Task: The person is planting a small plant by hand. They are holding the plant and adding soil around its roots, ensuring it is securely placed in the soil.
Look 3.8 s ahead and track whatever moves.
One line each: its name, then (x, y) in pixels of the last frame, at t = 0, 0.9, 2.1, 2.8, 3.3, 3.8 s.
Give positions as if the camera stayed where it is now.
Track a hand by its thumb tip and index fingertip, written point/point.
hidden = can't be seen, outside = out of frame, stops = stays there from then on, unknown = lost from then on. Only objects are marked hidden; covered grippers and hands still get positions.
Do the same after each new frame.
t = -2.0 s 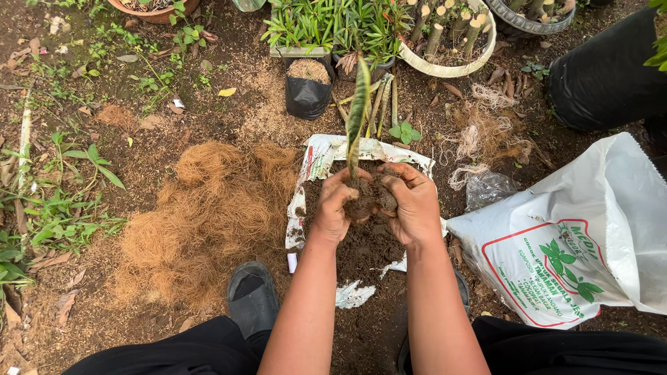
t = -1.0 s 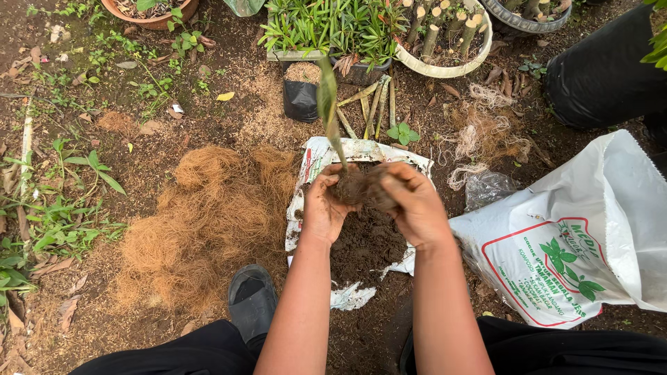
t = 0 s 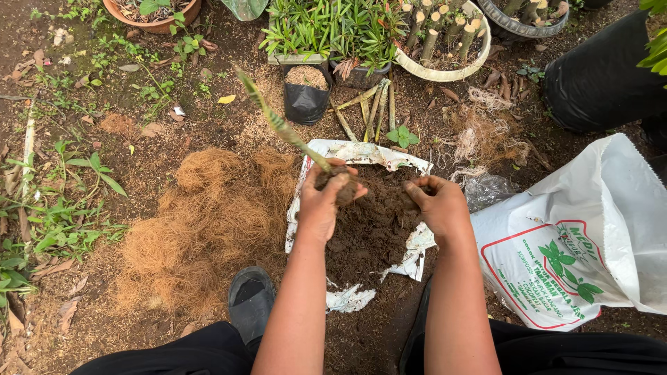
snake plant with soil root ball: (335, 179) (364, 193) (361, 190) (364, 186) (377, 185) (378, 183)
left hand: (351, 173)/(344, 163) (347, 168)/(374, 170) (356, 176)/(372, 175) (343, 167)/(369, 163) (362, 182)/(369, 165) (357, 182)/(371, 169)
right hand: (407, 187)/(406, 189) (383, 180)/(363, 174) (358, 197)/(356, 177) (378, 175)/(361, 164) (392, 177)/(372, 160) (362, 196)/(364, 175)

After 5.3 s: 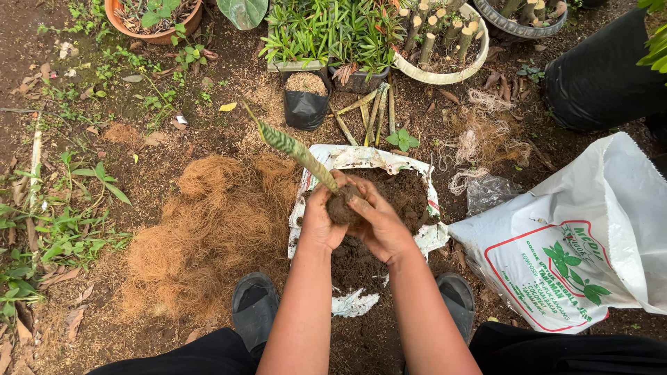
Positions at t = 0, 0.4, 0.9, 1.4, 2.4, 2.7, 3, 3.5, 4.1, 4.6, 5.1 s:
snake plant with soil root ball: (340, 199) (337, 203) (348, 204) (349, 203) (356, 195) (350, 200) (356, 198) (368, 207) (357, 195) (364, 206) (355, 210)
left hand: (338, 177)/(343, 182) (336, 187)/(342, 179) (345, 180)/(355, 181) (345, 180)/(354, 180) (356, 183)/(362, 172) (347, 183)/(356, 175) (347, 182)/(355, 161) (341, 188)/(364, 193) (338, 179)/(354, 169) (350, 194)/(363, 188) (341, 198)/(354, 173)
right hand: (351, 199)/(347, 180) (349, 205)/(346, 179) (361, 196)/(352, 178) (367, 185)/(352, 181) (352, 203)/(361, 177) (344, 209)/(357, 171) (375, 181)/(356, 172) (380, 190)/(359, 198) (367, 186)/(354, 184) (376, 191)/(363, 192) (372, 195)/(354, 191)

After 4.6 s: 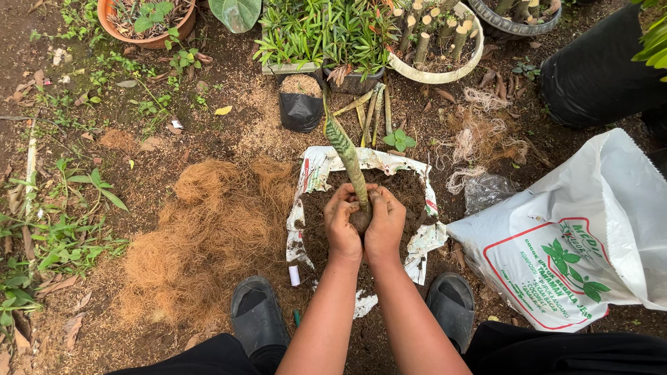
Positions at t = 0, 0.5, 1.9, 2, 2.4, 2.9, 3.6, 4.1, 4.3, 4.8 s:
snake plant with soil root ball: (362, 207) (352, 212) (368, 197) (365, 195) (355, 193) (360, 205) (355, 197) (358, 201) (350, 196) (334, 186)
left hand: (347, 195)/(360, 190) (338, 200)/(351, 175) (350, 182)/(368, 182) (346, 186)/(367, 189) (337, 185)/(356, 180) (342, 187)/(344, 173) (336, 187)/(360, 183) (346, 184)/(363, 183) (338, 186)/(356, 191) (354, 186)/(344, 174)
right hand: (373, 192)/(361, 194) (369, 196)/(351, 193) (375, 185)/(362, 185) (376, 184)/(359, 188) (370, 188)/(362, 179) (365, 195)/(357, 191) (372, 192)/(362, 195) (365, 190)/(352, 193) (361, 194)/(348, 194) (394, 176)/(390, 169)

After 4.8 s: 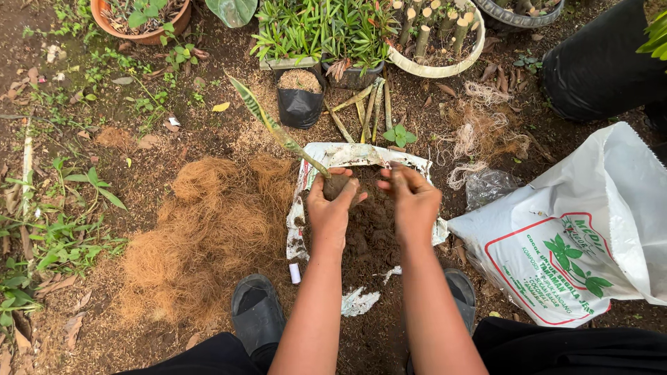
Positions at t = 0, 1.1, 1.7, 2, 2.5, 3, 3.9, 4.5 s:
snake plant with soil root ball: (333, 183) (337, 178) (357, 137) (352, 136) (387, 154) (395, 156) (375, 155) (351, 152)
clump of wet soil: hidden hidden (407, 188) (418, 144) (414, 149) (424, 158) (430, 144) (444, 106)
left hand: (354, 182)/(344, 171) (355, 179)/(342, 167) (367, 133)/(356, 125) (318, 108)/(349, 113) (384, 143)/(386, 141) (386, 152)/(396, 150) (387, 178)/(375, 141) (347, 153)/(357, 129)
right hand: (395, 173)/(390, 165) (345, 239)/(348, 234) (403, 199)/(400, 184) (433, 156)/(415, 135) (411, 163)/(401, 147) (422, 155)/(420, 143) (443, 143)/(433, 115) (459, 121)/(450, 96)

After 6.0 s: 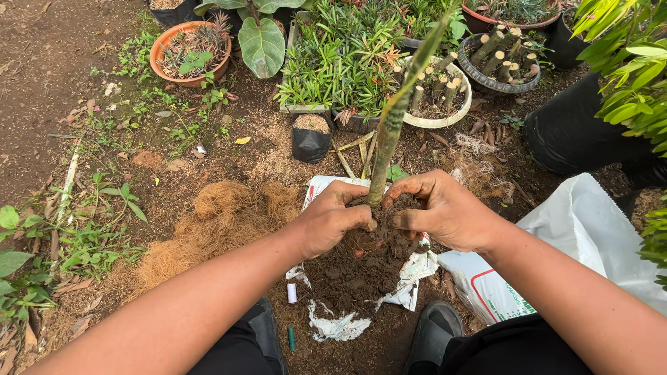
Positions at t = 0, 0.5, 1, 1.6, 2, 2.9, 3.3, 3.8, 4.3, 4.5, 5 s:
snake plant with soil root ball: (371, 210) (364, 206) (366, 215) (344, 224) (343, 197) (379, 191) (375, 190) (373, 190) (379, 190) (377, 200) (377, 189)
clump of wet soil: (401, 208) (393, 210) (397, 213) (428, 236) hidden hidden hidden hidden hidden hidden hidden
left hand: (370, 216)/(381, 210) (382, 219)/(389, 211) (377, 234)/(382, 228) (360, 230)/(363, 235) (356, 223)/(365, 177) (400, 220)/(397, 169) (395, 217)/(383, 179) (388, 220)/(384, 164) (393, 223)/(384, 162) (388, 250)/(402, 159) (387, 228)/(378, 152)
right hand: (395, 221)/(386, 216) (389, 216)/(379, 209) (395, 225)/(385, 225) (436, 236)/(418, 234) (417, 241)/(389, 215) (389, 190)/(371, 188) (380, 188)/(365, 195) (387, 182)/(365, 193) (387, 182)/(369, 192) (383, 204)/(368, 207) (377, 193)/(366, 200)

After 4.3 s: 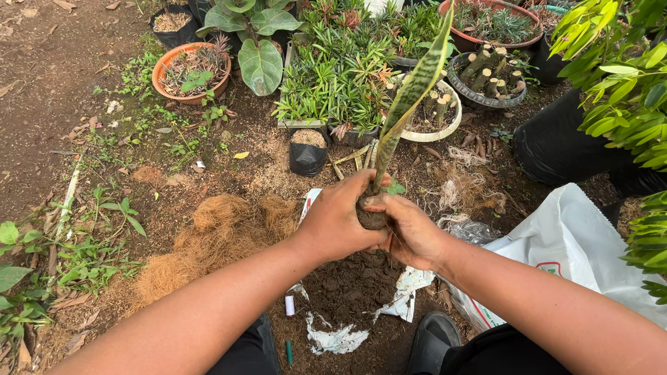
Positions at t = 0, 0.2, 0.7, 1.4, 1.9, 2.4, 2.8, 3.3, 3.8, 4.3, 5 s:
left hand: (388, 233)/(378, 174) (383, 259)/(394, 170) (381, 238)/(372, 165) (380, 240)/(378, 182) (392, 237)/(379, 184) (388, 241)/(387, 181) (395, 245)/(385, 179) (381, 238)/(373, 183) (393, 237)/(381, 187) (391, 237)/(389, 182) (394, 242)/(378, 168)
right hand: (381, 193)/(364, 203) (377, 214)/(363, 218) (372, 204)/(361, 212) (378, 201)/(362, 220) (370, 207)/(362, 201) (380, 204)/(370, 223) (377, 217)/(366, 193) (385, 202)/(376, 214) (366, 207)/(356, 200) (383, 195)/(363, 201) (391, 201)/(370, 199)

